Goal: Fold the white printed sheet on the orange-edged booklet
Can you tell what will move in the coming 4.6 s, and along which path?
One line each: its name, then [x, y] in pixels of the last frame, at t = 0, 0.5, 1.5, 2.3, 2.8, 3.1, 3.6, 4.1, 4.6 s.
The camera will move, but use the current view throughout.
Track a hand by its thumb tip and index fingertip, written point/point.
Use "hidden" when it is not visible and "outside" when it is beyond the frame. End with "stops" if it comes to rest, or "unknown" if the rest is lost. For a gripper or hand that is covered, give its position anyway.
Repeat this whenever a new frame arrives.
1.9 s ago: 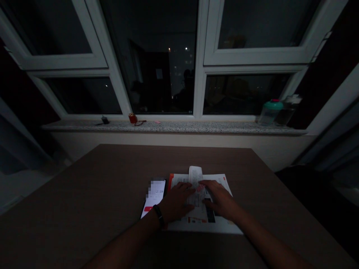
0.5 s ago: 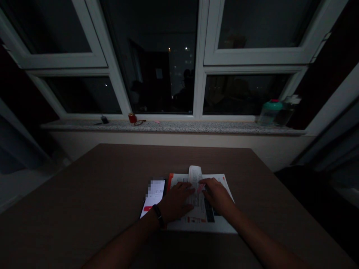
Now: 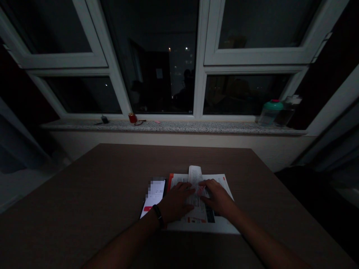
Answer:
small pink plastic piece: [200, 191] [202, 187] [211, 187] hidden hidden hidden hidden hidden hidden
left hand: [192, 208]/[197, 191] [191, 208]/[196, 191] [192, 208]/[197, 191] [192, 209]/[196, 192] [193, 212]/[196, 191] [193, 212]/[197, 191] [193, 212]/[197, 192] [193, 207]/[197, 192] [193, 207]/[191, 196]
right hand: [203, 196]/[200, 187] [207, 190]/[201, 184] [209, 188]/[207, 190] [205, 197]/[204, 190] [205, 200]/[203, 187] [204, 201]/[203, 187] [204, 204]/[203, 185] [203, 200]/[202, 185] [204, 198]/[200, 189]

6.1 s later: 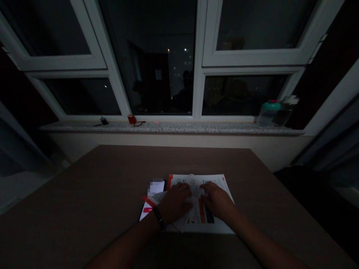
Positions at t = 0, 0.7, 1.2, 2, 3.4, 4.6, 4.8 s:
white printed sheet: [190, 200] [182, 194] [182, 193] [185, 183] [184, 184] [189, 192] [190, 194]
left hand: [191, 206]/[193, 198] [192, 207]/[194, 196] [191, 207]/[195, 194] [190, 207]/[195, 200] [188, 191]/[192, 191] [192, 202]/[194, 186] [196, 202]/[195, 184]
right hand: [205, 196]/[200, 187] [207, 193]/[201, 186] [210, 191]/[205, 183] [204, 204]/[202, 196] [206, 189]/[207, 194] [210, 188]/[207, 183] [207, 190]/[206, 187]

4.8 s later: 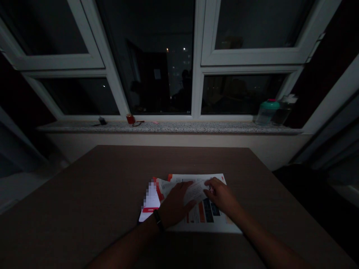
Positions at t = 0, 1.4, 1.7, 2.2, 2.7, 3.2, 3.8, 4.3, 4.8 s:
white printed sheet: [190, 194] [186, 200] [193, 206] [196, 207] [193, 206] [189, 204] [190, 197] [189, 191] [189, 191]
left hand: [195, 202]/[194, 184] [204, 224]/[207, 197] [194, 199]/[200, 190] [193, 210]/[200, 199] [192, 195]/[200, 189] [196, 208]/[199, 192] [192, 210]/[197, 197] [190, 208]/[194, 201] [187, 208]/[198, 198]
right hand: [207, 189]/[205, 186] [208, 184]/[213, 190] [214, 186]/[218, 190] [217, 186]/[216, 186] [213, 179]/[212, 184] [202, 194]/[199, 188] [208, 189]/[202, 186] [206, 191]/[207, 187] [208, 192]/[208, 186]

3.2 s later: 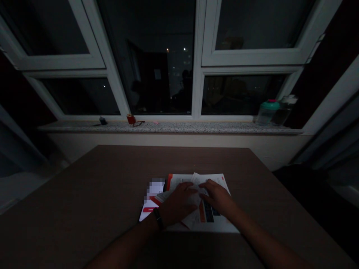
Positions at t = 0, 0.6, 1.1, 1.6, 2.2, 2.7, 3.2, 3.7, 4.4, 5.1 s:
white printed sheet: [190, 203] [190, 197] [190, 191] [189, 191] [189, 191] [189, 191] [190, 190] [189, 194] [190, 197] [191, 197]
left hand: [196, 208]/[199, 191] [192, 209]/[197, 197] [190, 208]/[194, 201] [187, 208]/[198, 198] [189, 203]/[197, 198] [189, 203]/[197, 199] [188, 203]/[197, 199] [191, 203]/[199, 195] [190, 202]/[197, 191] [192, 204]/[197, 191]
right hand: [202, 194]/[199, 188] [208, 189]/[202, 186] [206, 191]/[207, 187] [208, 191]/[209, 186] [206, 192]/[208, 185] [209, 191]/[208, 184] [214, 186]/[210, 183] [204, 193]/[203, 190] [202, 193]/[203, 188] [201, 198]/[200, 191]

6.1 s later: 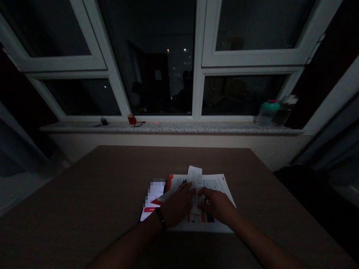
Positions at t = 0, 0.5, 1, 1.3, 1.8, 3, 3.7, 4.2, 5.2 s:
small pink plastic piece: [207, 201] [206, 204] [207, 197] [205, 197] [203, 195] [202, 206] [203, 200] [201, 200] [200, 204]
left hand: [191, 204]/[197, 191] [191, 205]/[197, 191] [190, 207]/[198, 193] [186, 205]/[197, 193] [190, 209]/[197, 194] [192, 210]/[197, 194] [192, 216]/[197, 194] [189, 205]/[198, 192] [190, 206]/[199, 192]
right hand: [202, 205]/[199, 196] [202, 210]/[197, 199] [203, 199]/[201, 195] [203, 198]/[200, 194] [203, 197]/[203, 196] [202, 211]/[207, 209] [203, 204]/[208, 203] [201, 202]/[204, 201] [199, 205]/[203, 204]

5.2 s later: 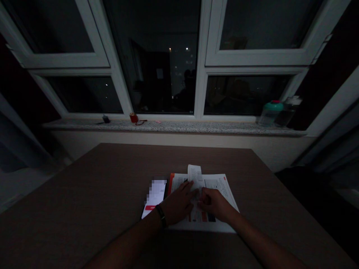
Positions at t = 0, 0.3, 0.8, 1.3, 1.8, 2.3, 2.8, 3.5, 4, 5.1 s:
small pink plastic piece: [201, 203] [202, 201] [204, 197] [202, 202] [203, 200] [202, 205] [201, 205] [200, 201] [203, 193] [201, 201]
left hand: [191, 205]/[200, 191] [193, 208]/[200, 191] [194, 213]/[197, 196] [195, 213]/[198, 197] [194, 212]/[197, 197] [194, 212]/[197, 197] [194, 211]/[199, 195] [196, 209]/[200, 196] [194, 210]/[200, 195] [197, 217]/[201, 198]
right hand: [200, 204]/[204, 204] [200, 209]/[203, 208] [203, 200]/[207, 199] [202, 205]/[205, 204] [203, 203]/[207, 203] [202, 209]/[205, 207] [202, 209]/[204, 207] [202, 204]/[202, 201] [203, 195]/[205, 195] [202, 204]/[204, 203]

